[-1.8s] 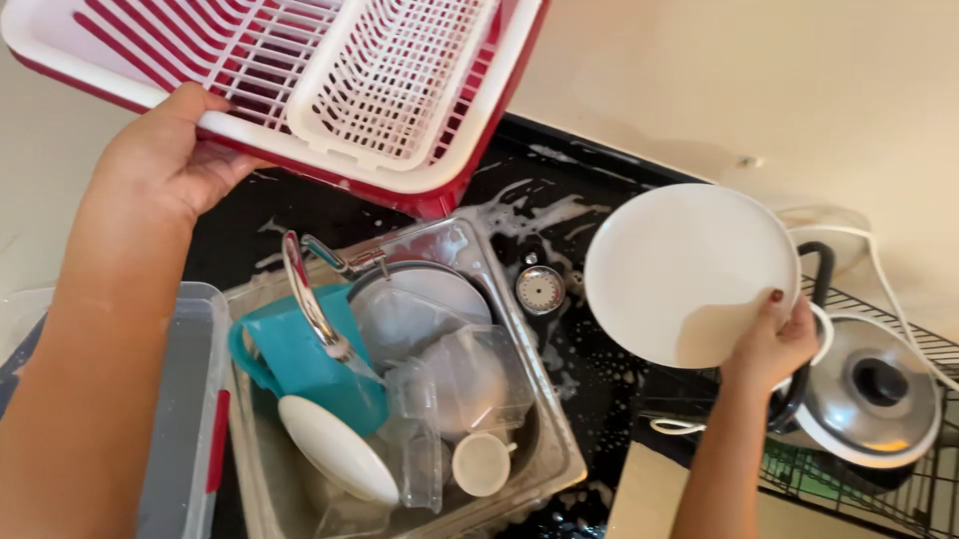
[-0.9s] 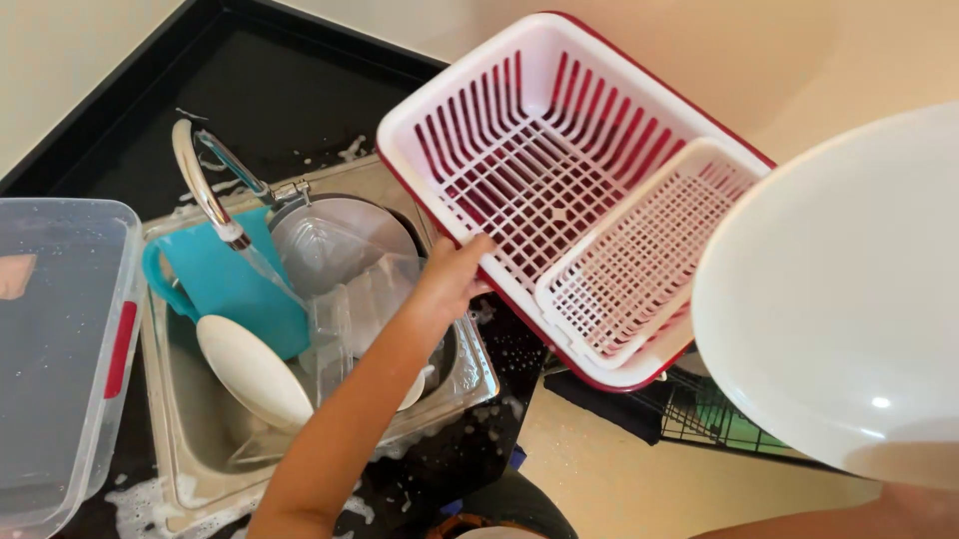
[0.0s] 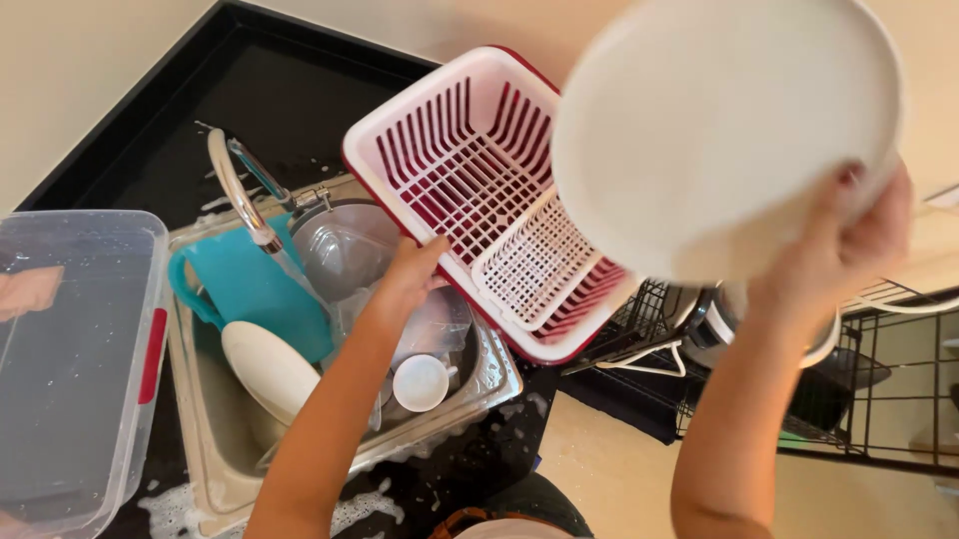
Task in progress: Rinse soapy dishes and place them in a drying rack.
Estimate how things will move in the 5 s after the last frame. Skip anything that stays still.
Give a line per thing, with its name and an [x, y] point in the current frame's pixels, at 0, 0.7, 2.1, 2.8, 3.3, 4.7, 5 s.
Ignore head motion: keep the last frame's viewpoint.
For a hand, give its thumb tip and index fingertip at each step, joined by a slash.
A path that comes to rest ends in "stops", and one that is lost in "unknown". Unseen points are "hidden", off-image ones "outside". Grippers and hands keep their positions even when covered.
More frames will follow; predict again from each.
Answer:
red and white dish rack: [494, 207] [519, 189] [510, 186] [510, 183] [508, 178] [502, 183] [521, 174]
white plate: [725, 132] [490, 112] [375, 128] [457, 71] [480, 98] [549, 72] [549, 72]
left hand: [447, 238]/[452, 228] [447, 226]/[411, 211] [404, 213]/[381, 202] [403, 210]/[384, 197] [410, 201]/[388, 186] [405, 202]/[386, 187] [355, 251]/[348, 237]
right hand: [845, 166]/[858, 144] [518, 77]/[499, 66] [395, 162]/[389, 111] [502, 86]/[480, 49] [519, 104]/[497, 73] [572, 65]/outside [460, 229]/[453, 170]

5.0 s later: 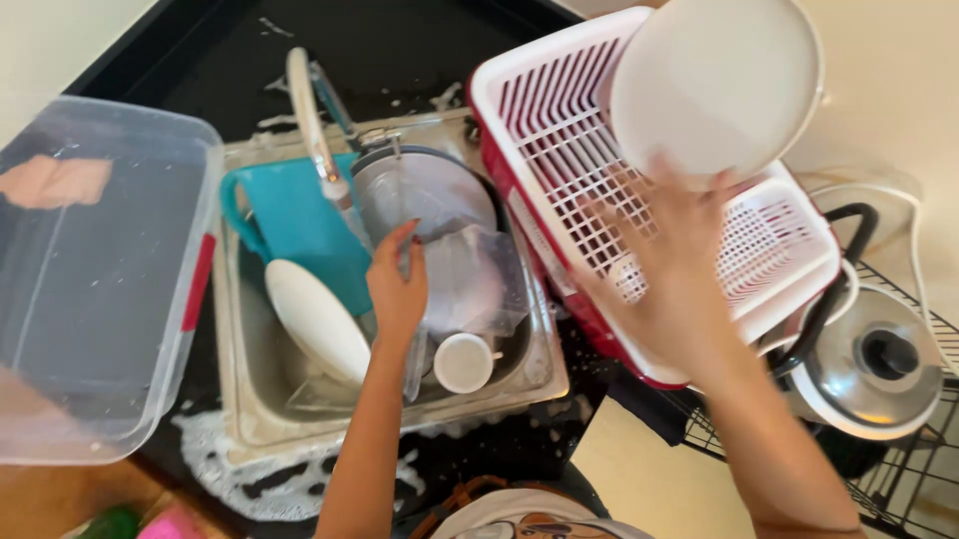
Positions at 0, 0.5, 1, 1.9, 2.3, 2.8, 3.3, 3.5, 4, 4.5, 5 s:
white plate: [318, 323] [318, 323] [262, 340] [400, 269] [406, 272] [415, 264] [469, 263] [449, 310] [425, 294] [410, 278] [409, 283]
left hand: [419, 241]/[413, 222] [358, 290]/[336, 267] [242, 343]/[207, 310] [298, 295]/[320, 277] [303, 301]/[323, 281] [335, 280]/[356, 266] [422, 226]/[449, 234] [405, 213]/[454, 228] [335, 257]/[358, 239] [310, 286]/[323, 268] [316, 287]/[343, 270]
right hand: [572, 270]/[587, 203] [424, 301]/[412, 284] [398, 312]/[393, 287] [336, 327]/[320, 274] [355, 311]/[351, 252] [476, 228]/[478, 210] [468, 327]/[473, 268] [457, 455]/[442, 400] [478, 385]/[438, 365] [350, 303]/[341, 250] [433, 245]/[440, 209]

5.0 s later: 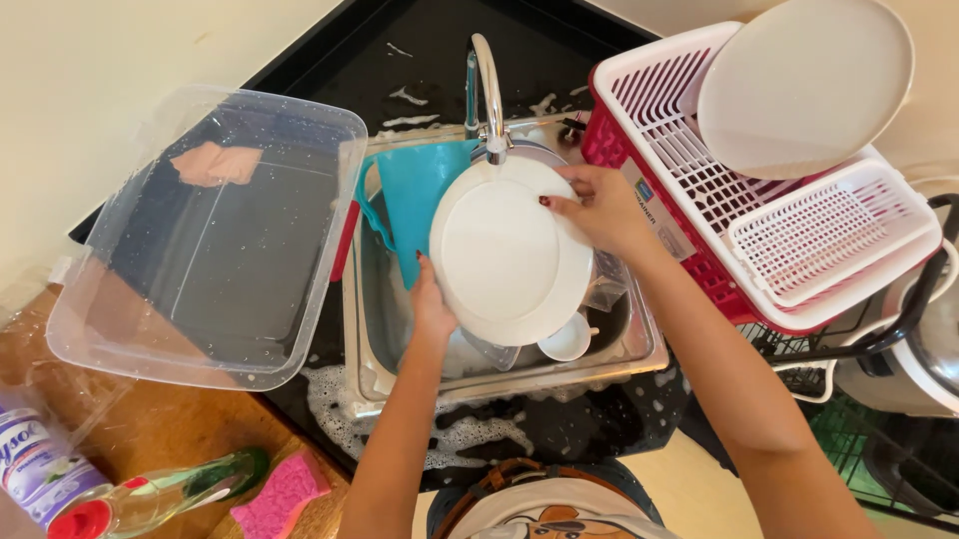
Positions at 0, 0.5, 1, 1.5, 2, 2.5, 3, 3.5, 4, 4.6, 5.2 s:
red and white dish rack: [757, 183] [757, 183] [757, 183] [757, 183] [757, 183] [750, 178] [751, 176] [740, 171] [735, 175] [733, 177] [747, 171]
white plate: [511, 250] [556, 265] [582, 258] [642, 186] [811, 72] [771, 94] [786, 96] [768, 86] [770, 82] [768, 90] [793, 78]
left hand: [425, 256]/[444, 246] [483, 230]/[516, 230] [493, 240]/[522, 236] [542, 197]/[557, 182] [621, 209]/[597, 191] [669, 242]/[621, 198] [673, 241]/[625, 193] [672, 238]/[625, 191] [667, 234]/[630, 191] [674, 225]/[632, 178] [569, 231]/[537, 197]
right hand: [549, 203]/[553, 176] [582, 268]/[580, 211] [639, 349]/[615, 320] [747, 196]/[732, 181] [882, 109]/[900, 77] [835, 127]/[846, 104] [848, 110]/[861, 113] [826, 101]/[835, 99] [834, 98]/[845, 98] [813, 121]/[864, 92] [725, 132]/[752, 88]

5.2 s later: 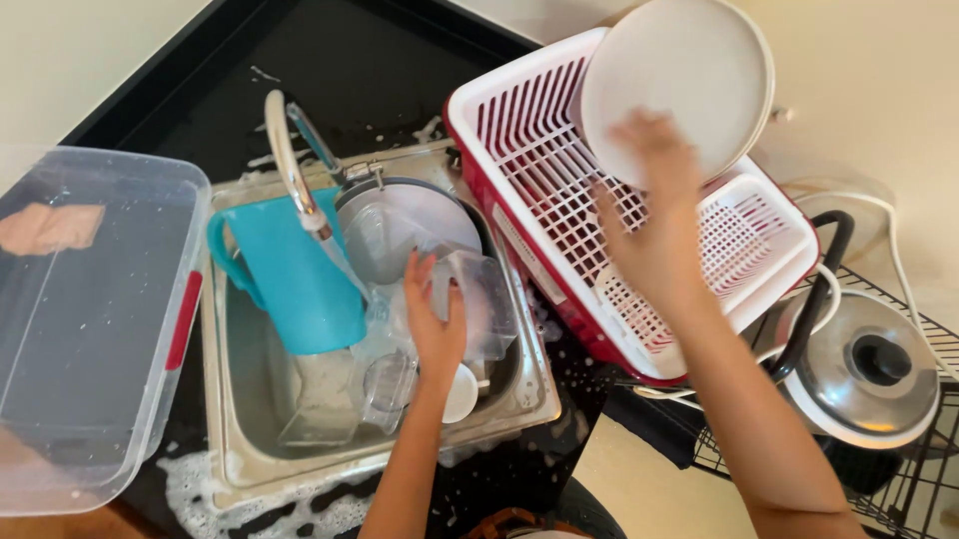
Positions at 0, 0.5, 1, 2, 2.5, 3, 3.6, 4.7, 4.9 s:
pale grey plate: [408, 235] [417, 226] [414, 229] [370, 263] [351, 287] [396, 318] [415, 345] [436, 310] [448, 307]
left hand: [457, 288]/[416, 252] [396, 321]/[392, 293] [376, 314]/[376, 291] [366, 315]/[335, 277] [356, 319]/[320, 301] [317, 347]/[324, 329] [315, 363]/[344, 366] [356, 362]/[377, 356] [376, 346]/[389, 335]
right hand: [597, 186]/[616, 137] [436, 206]/[440, 174] [441, 203]/[446, 176] [404, 228]/[397, 219] [417, 247]/[396, 232] [481, 282]/[474, 283] [454, 266]/[454, 242] [474, 292]/[473, 254] [519, 272]/[531, 231]

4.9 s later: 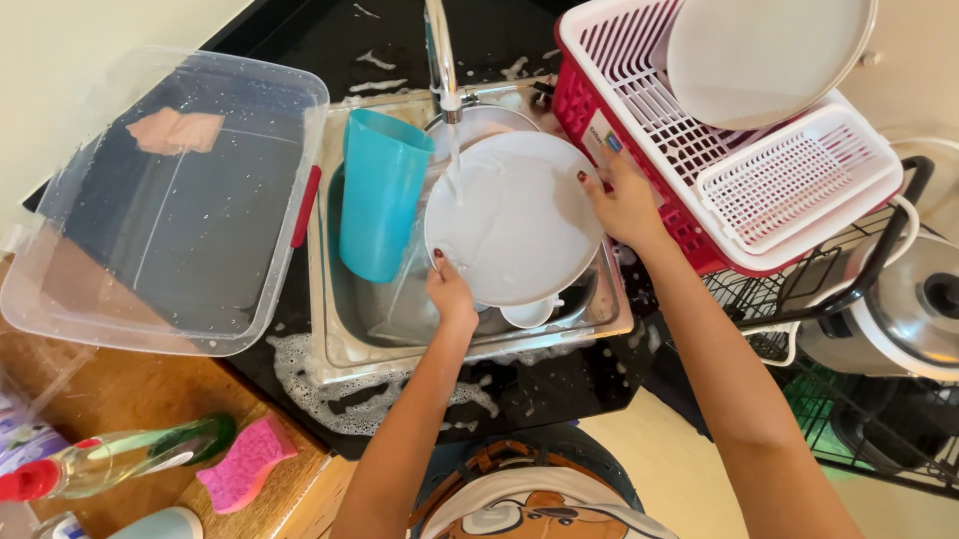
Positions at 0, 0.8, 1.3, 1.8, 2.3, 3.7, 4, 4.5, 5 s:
pale grey plate: [514, 219] [505, 228] [506, 239] [489, 235] [473, 226] [519, 176] [530, 210] [458, 269] [524, 304]
left hand: [440, 257]/[451, 251] [425, 194]/[491, 209] [412, 237]/[422, 225] [407, 249]/[410, 233] [389, 252]/[390, 236] [444, 186]/[469, 180] [445, 196]/[473, 188] [423, 207]/[470, 186] [461, 240]/[491, 237]
right hand: [590, 177]/[605, 139] [608, 284]/[588, 250] [597, 266]/[579, 249] [434, 261]/[430, 214] [423, 232]/[430, 182] [555, 170]/[549, 123] [558, 237]/[559, 216] [544, 304]/[517, 274] [611, 316]/[573, 304]

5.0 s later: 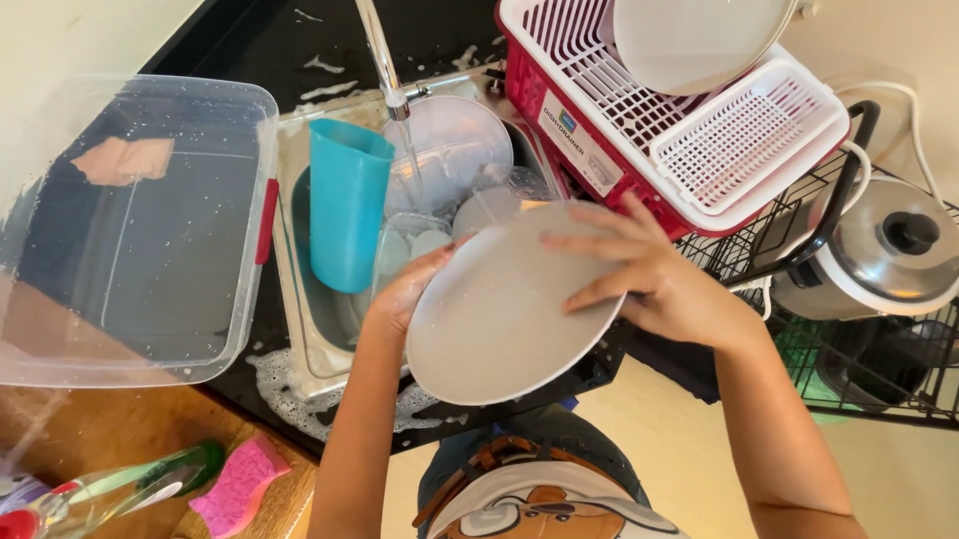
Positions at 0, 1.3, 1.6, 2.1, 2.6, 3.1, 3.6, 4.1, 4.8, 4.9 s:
red and white dish rack: [667, 102] [667, 102] [658, 107] [651, 122] [651, 111] stops
pale grey plate: [514, 304] outside [666, 12] [693, 19] [685, 27] stops
pale grey plate: [447, 153] [447, 153] [447, 153] [447, 153] [447, 153] [434, 152] [416, 166] [402, 149] [455, 192] [461, 207]
left hand: [444, 247]/[474, 240] [545, 169]/[511, 147] [603, 175]/[524, 140] [603, 177]/[534, 138] [515, 179]/[479, 156] [429, 201]/[419, 178] [398, 224]/[392, 203] [395, 226]/[372, 204] [369, 233]/[393, 226] [373, 239]/[393, 231]
right hand: [601, 309]/[562, 303] outside [737, 20]/outside [751, 29]/outside [671, 27]/outside [447, 138]/[438, 104] [441, 127]/[449, 121] [430, 123]/[428, 112] [544, 159]/[551, 161] [546, 172]/[553, 176]

